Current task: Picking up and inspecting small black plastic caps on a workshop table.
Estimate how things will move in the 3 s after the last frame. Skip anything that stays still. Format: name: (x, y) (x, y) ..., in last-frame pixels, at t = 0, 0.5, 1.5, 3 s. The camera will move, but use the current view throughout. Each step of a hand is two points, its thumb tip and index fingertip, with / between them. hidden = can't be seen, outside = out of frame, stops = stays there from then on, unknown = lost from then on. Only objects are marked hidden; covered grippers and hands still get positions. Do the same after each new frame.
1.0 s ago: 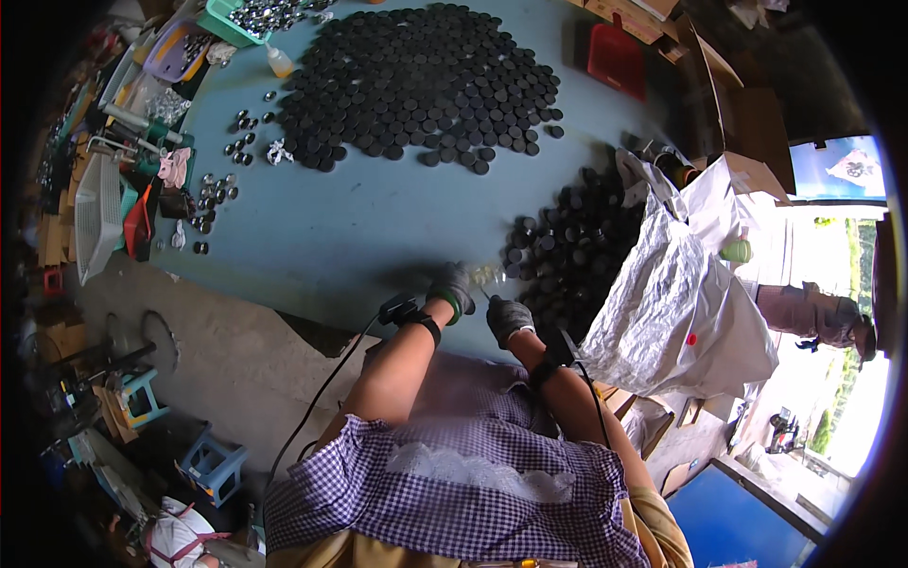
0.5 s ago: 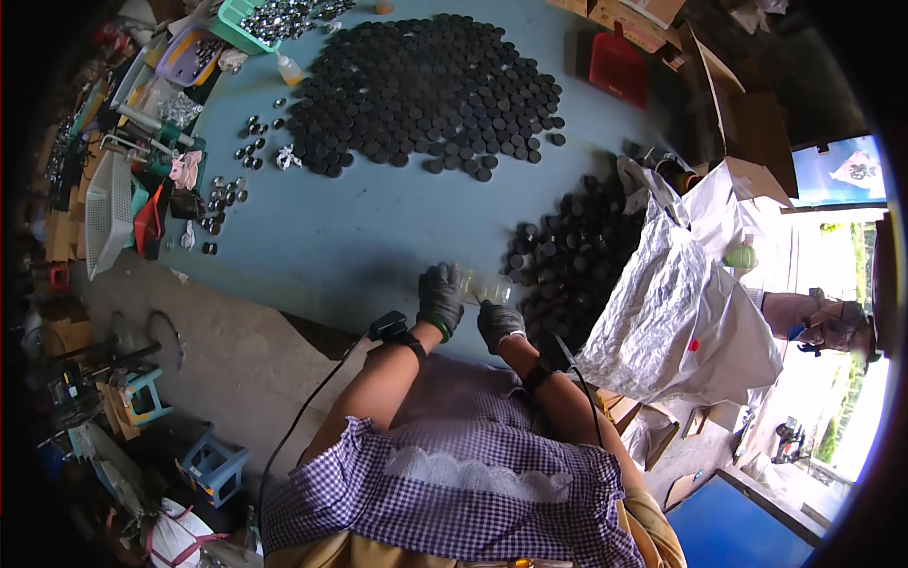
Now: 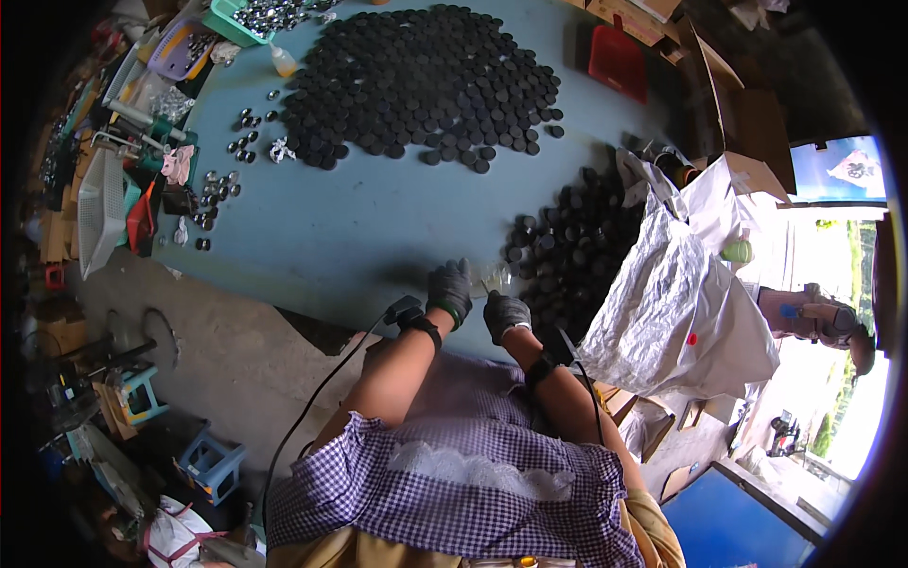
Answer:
left hand: (461, 294)/(459, 261) (469, 295)/(457, 262) (465, 292)/(453, 261) (484, 301)/(467, 256)
right hand: (492, 306)/(494, 304) (497, 318)/(500, 320) (511, 301)/(516, 305) (515, 308)/(519, 309)

